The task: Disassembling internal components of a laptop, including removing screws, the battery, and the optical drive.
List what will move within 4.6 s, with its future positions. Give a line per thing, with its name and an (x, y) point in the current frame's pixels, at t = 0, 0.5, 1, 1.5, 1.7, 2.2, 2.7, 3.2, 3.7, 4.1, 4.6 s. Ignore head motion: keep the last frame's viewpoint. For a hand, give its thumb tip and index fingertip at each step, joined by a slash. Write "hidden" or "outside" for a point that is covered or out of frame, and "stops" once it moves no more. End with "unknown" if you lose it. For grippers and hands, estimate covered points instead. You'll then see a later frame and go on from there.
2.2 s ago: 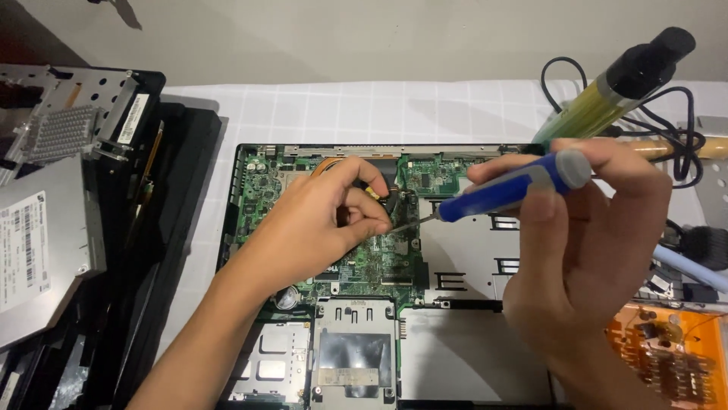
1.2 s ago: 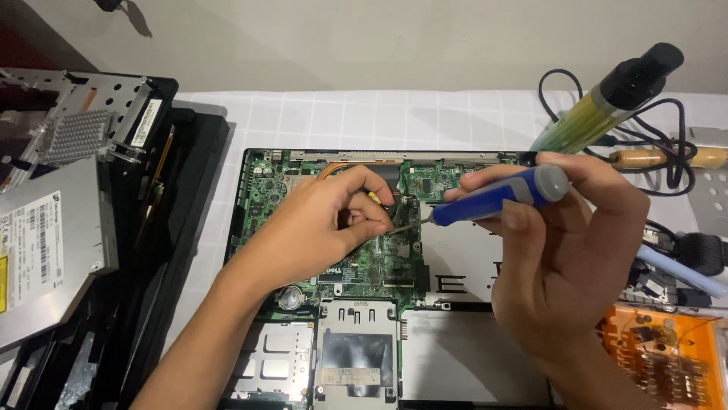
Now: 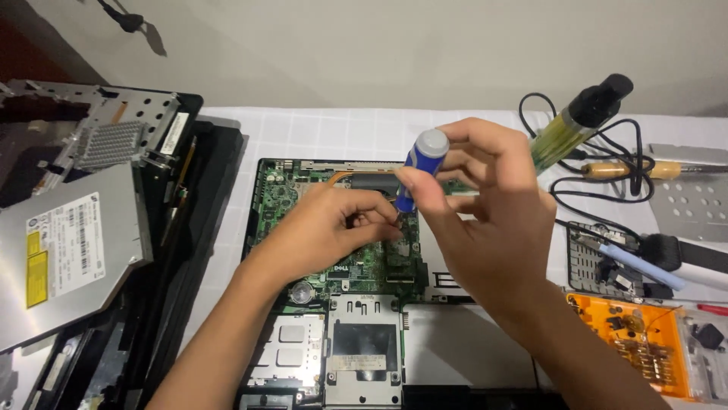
blue and grey screwdriver: (419, 177) (401, 178) (409, 181) (417, 187) (429, 194) (406, 184) (413, 176) (413, 176) (419, 173) (385, 170) (304, 130)
left hand: (400, 236)/(396, 239) (392, 232)/(393, 239) (407, 220)/(416, 205) (406, 218)/(429, 213) (400, 227)/(417, 199) (403, 215)/(420, 184) (406, 215)/(420, 187) (411, 222)/(423, 208) (406, 214)/(405, 219) (396, 199)/(409, 189) (346, 160)/(362, 153)
right hand: (407, 173)/(444, 136) (407, 181)/(397, 132) (413, 190)/(404, 124) (415, 198)/(411, 136) (397, 209)/(411, 141) (407, 207)/(401, 148) (399, 199)/(414, 139) (381, 203)/(415, 148) (381, 206)/(428, 156) (392, 244)/(376, 212) (508, 250)/(492, 211)

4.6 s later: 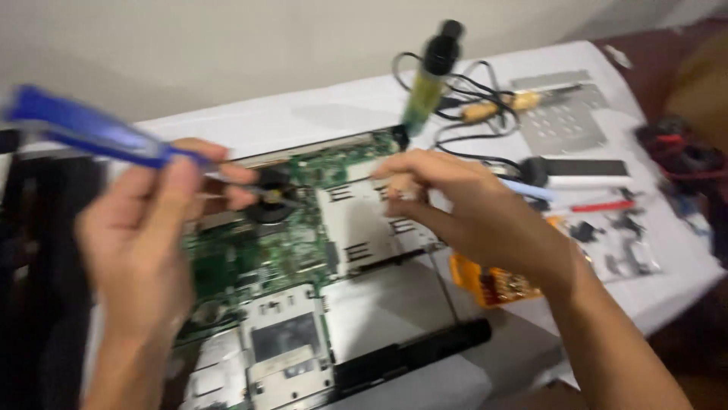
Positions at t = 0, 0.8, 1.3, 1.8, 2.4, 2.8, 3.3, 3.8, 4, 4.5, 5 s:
blue and grey screwdriver: (125, 145) (181, 156) (182, 158) (180, 156) (183, 153) (185, 154) (184, 151) (159, 144) (148, 140) (159, 142) (164, 142)
left hand: (189, 166)/(215, 153) (217, 163)/(235, 162) (213, 165)/(234, 163) (215, 163)/(235, 165) (225, 166)/(242, 166) (223, 167)/(243, 167) (225, 167)/(243, 161) (193, 158)/(221, 152) (183, 156)/(213, 150) (192, 156)/(220, 157) (194, 156)/(225, 156)
right hand: (392, 211)/(371, 178) (497, 244)/(478, 210) (506, 239)/(480, 207) (503, 251)/(483, 211) (489, 241)/(476, 216) (519, 235)/(500, 213) (493, 230)/(488, 200) (312, 214)/(291, 196) (334, 220)/(284, 198) (319, 218)/(276, 198) (335, 220)/(276, 199)

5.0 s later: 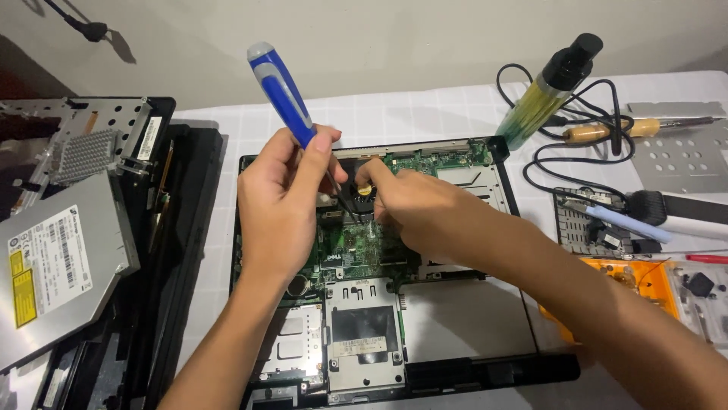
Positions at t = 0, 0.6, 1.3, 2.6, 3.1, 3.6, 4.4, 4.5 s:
blue and grey screwdriver: (298, 121) (299, 122) (303, 123) (371, 155) (371, 154) (371, 152) (370, 152) (364, 148)
left hand: (322, 137)/(341, 141) (324, 139)/(341, 144) (330, 142)/(346, 143) (396, 183)/(395, 170) (394, 180)/(396, 169) (392, 180)/(394, 169) (385, 182)/(386, 164) (379, 177)/(380, 160)
right hand: (420, 219)/(364, 190) (431, 219)/(369, 196) (399, 212)/(374, 190) (385, 213)/(376, 177) (392, 215)/(381, 179) (394, 214)/(383, 182) (379, 211)/(387, 226) (379, 210)/(387, 227)

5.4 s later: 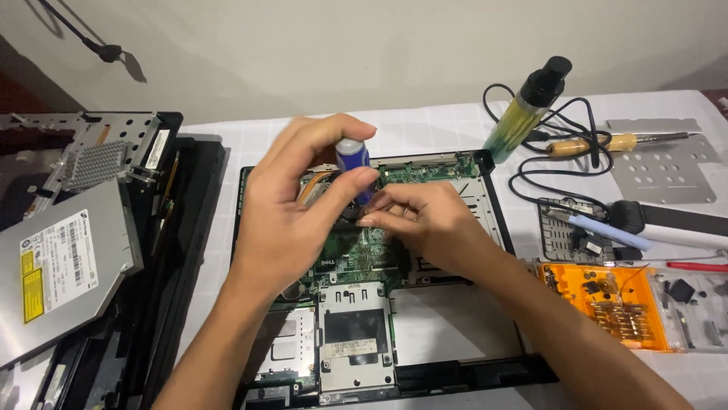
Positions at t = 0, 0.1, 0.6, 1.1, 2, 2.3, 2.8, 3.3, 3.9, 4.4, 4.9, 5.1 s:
blue and grey screwdriver: (357, 173) (361, 169) (375, 162) (362, 161) (370, 186) (374, 168) (377, 166) (365, 171) (315, 173) (328, 176) (332, 178) (333, 180)
left hand: (367, 166)/(368, 133) (359, 167)/(374, 122) (396, 173)/(399, 133) (367, 163)/(382, 128) (385, 199)/(400, 164) (367, 171)/(393, 139) (368, 173)/(399, 137) (375, 169)/(392, 151) (302, 144)/(313, 117) (305, 145)/(309, 123) (310, 149)/(315, 127) (312, 150)/(316, 128)
right hand: (364, 218)/(365, 227) (361, 220)/(373, 229) (379, 194)/(378, 186) (355, 205)/(344, 181) (360, 220)/(348, 179) (371, 206)/(364, 185) (364, 198)/(365, 190) (359, 196)/(373, 201) (470, 150)/(464, 146) (466, 169)/(461, 169) (467, 160)/(462, 173) (467, 159)/(461, 169)

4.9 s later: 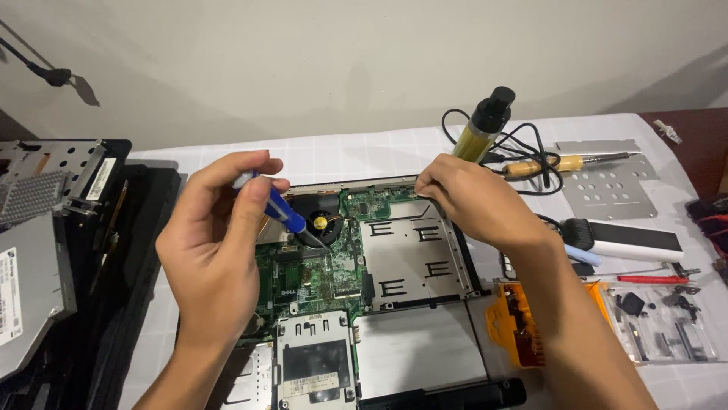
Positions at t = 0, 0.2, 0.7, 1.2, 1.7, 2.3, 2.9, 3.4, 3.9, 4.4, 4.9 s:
blue and grey screwdriver: (282, 211) (283, 213) (282, 213) (283, 215) (283, 215) (284, 215) (282, 212) (283, 213) (282, 216) (271, 216) (232, 231)
left hand: (258, 182)/(263, 160) (259, 183)/(265, 161) (258, 183)/(263, 159) (260, 184)/(265, 161) (260, 182)/(266, 161) (261, 183)/(267, 163) (262, 182)/(265, 159) (264, 183)/(269, 160) (263, 184)/(269, 163) (253, 183)/(256, 157) (213, 181)/(226, 127)

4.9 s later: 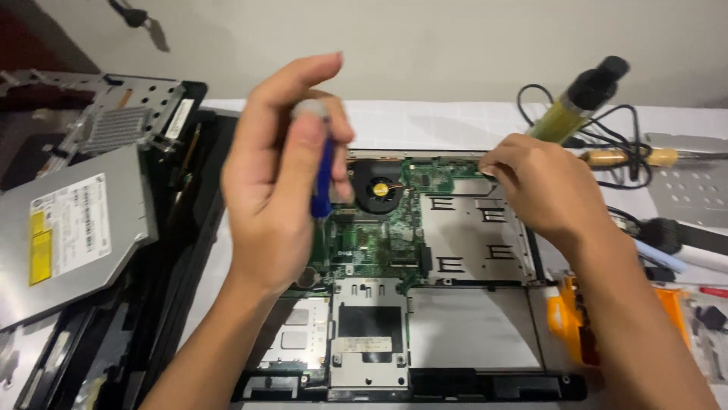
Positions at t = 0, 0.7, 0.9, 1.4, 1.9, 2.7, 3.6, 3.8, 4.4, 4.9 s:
blue and grey screwdriver: (323, 177) (378, 216) (271, 250) (328, 215) (387, 180) (384, 164) (369, 207) (362, 195) (396, 276) (380, 215)
black laptop battery: hidden outside outside outside outside outside (476, 227) (459, 220) (499, 256) (513, 276)
left hand: (314, 120)/(330, 64) (402, 227)/(394, 206) (363, 192)/(382, 162) (402, 231)/(381, 179) (354, 207)/(376, 188) (382, 178)/(390, 151) (432, 235)/(433, 200) (417, 232)/(424, 188) (441, 264)/(460, 275) (373, 192)/(432, 177)
right hand: (497, 165)/(485, 170) (486, 175)/(482, 178) (478, 179)/(477, 170) (55, 376)/(96, 274) outside outside (585, 224)/(530, 204) (626, 237)/(542, 212) (609, 274)/(556, 256) (590, 287)/(568, 255)

